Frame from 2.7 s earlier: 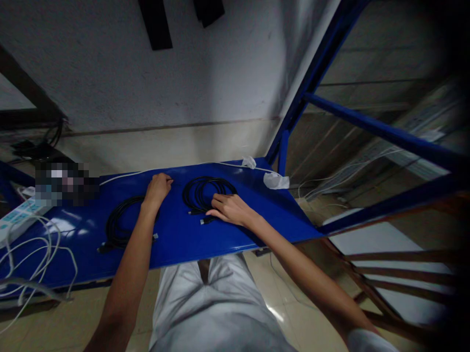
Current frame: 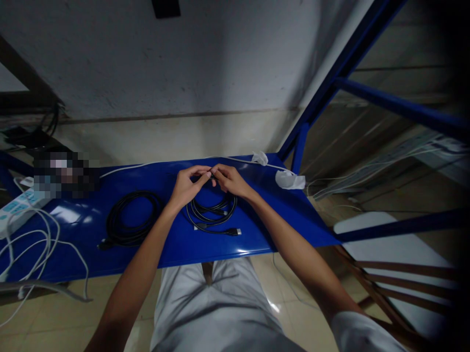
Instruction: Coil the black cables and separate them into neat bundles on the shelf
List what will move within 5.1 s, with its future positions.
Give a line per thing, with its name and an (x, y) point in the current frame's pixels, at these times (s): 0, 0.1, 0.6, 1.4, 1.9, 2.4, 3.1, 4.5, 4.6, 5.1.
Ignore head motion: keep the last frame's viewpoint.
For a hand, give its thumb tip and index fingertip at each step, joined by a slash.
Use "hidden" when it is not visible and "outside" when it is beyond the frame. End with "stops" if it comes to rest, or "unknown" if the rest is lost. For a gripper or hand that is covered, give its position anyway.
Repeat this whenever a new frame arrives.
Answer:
left hand: (212, 173)/(212, 170) (214, 175)/(212, 169) (215, 181)/(215, 174) (215, 182)/(216, 177) (211, 179)/(213, 177) (210, 178)/(212, 182) (212, 181)/(211, 179) stops
right hand: (211, 170)/(212, 178) (211, 170)/(212, 178) (212, 174)/(214, 183) (212, 180)/(217, 189) (211, 184)/(208, 175) (210, 183)/(210, 179) stops

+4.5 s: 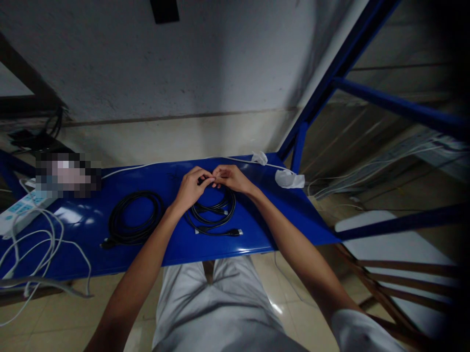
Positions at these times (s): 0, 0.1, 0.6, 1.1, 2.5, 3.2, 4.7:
black twist tie: hidden hidden hidden hidden (173, 183) (207, 222) (221, 228)
left hand: (214, 178)/(213, 179) (214, 179)/(214, 180) (210, 176)/(211, 178) (211, 177)/(212, 177) (173, 182)/(175, 185) (205, 227)/(204, 224) (107, 194)/(91, 177)
right hand: (211, 181)/(214, 179) (211, 181)/(213, 179) (210, 181)/(211, 179) (211, 180)/(208, 180) (207, 187)/(204, 175) (205, 229)/(204, 222) (224, 233)/(224, 233)

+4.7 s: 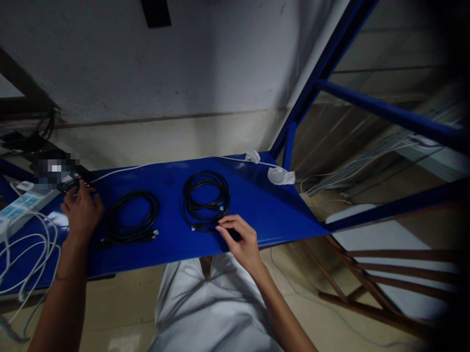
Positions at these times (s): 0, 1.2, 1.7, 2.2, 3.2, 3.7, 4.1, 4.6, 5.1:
black twist tie: (217, 224) (212, 225) (213, 223) (221, 215) (212, 203) (213, 206) (220, 199) (224, 156) (225, 161)
right hand: (219, 228)/(219, 229) (216, 231)/(213, 229) (217, 228)/(213, 227) (225, 215)/(223, 215) (208, 204)/(208, 206) (210, 206)/(210, 208) (217, 201)/(217, 202) (223, 156)/(224, 156) (224, 162)/(225, 162)

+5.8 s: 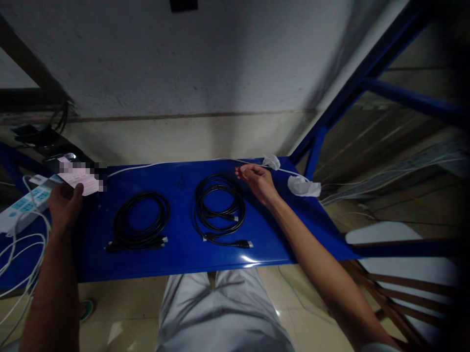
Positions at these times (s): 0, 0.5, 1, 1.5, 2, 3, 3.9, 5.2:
black twist tie: (242, 171) (244, 169) (253, 163) (257, 159) (245, 167) (235, 231) stops
right hand: (242, 170)/(242, 169) (243, 168)/(244, 169) (253, 162)/(255, 163) (257, 159)/(259, 161) (245, 167)/(245, 169) (236, 233)/(234, 231) (234, 232)/(247, 226) (234, 233)/(250, 215)

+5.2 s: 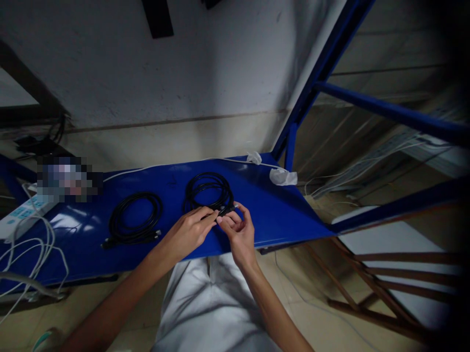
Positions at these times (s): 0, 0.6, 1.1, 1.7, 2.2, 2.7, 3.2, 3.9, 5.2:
coiled black cable: (209, 198) (148, 206) (136, 215) stops
small coiled black cable: (207, 194) (207, 194) (207, 194) (215, 201) (217, 204) (216, 198) stops
black twist tie: (173, 182) hidden hidden (175, 183) (172, 183) (203, 171) (203, 172) (220, 160) (208, 175)
left hand: (214, 224)/(224, 215) (143, 231)/(164, 219) (124, 245)/(140, 238) (174, 187)/(179, 182) (167, 187)/(173, 186) (204, 170)/(202, 171) (202, 171)/(197, 168) (194, 176)/(195, 171) (206, 180)/(207, 180)
right hand: (218, 217)/(234, 203) (157, 219)/(180, 202) (155, 244)/(164, 217) (220, 223)/(217, 220) (223, 223)/(217, 216) (203, 173)/(201, 174) (208, 169)/(207, 172) (219, 158)/(218, 160) (209, 173)/(205, 174)

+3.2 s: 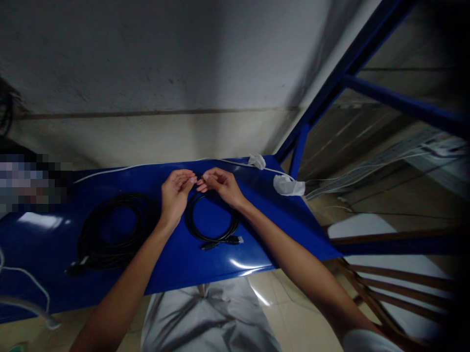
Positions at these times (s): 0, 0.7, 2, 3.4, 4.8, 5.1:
black twist tie: (198, 180) (219, 165) (204, 184) (206, 187) stops
left hand: (197, 178)/(191, 174) (187, 183)/(188, 176) (201, 188)/(202, 188) (201, 191)/(205, 189) (207, 191)/(208, 191) (208, 191)/(209, 191)
right hand: (205, 177)/(203, 178) (218, 163)/(217, 164) (206, 182)/(200, 182) (212, 189)/(208, 191) (209, 197)/(202, 187) (209, 195)/(203, 187)

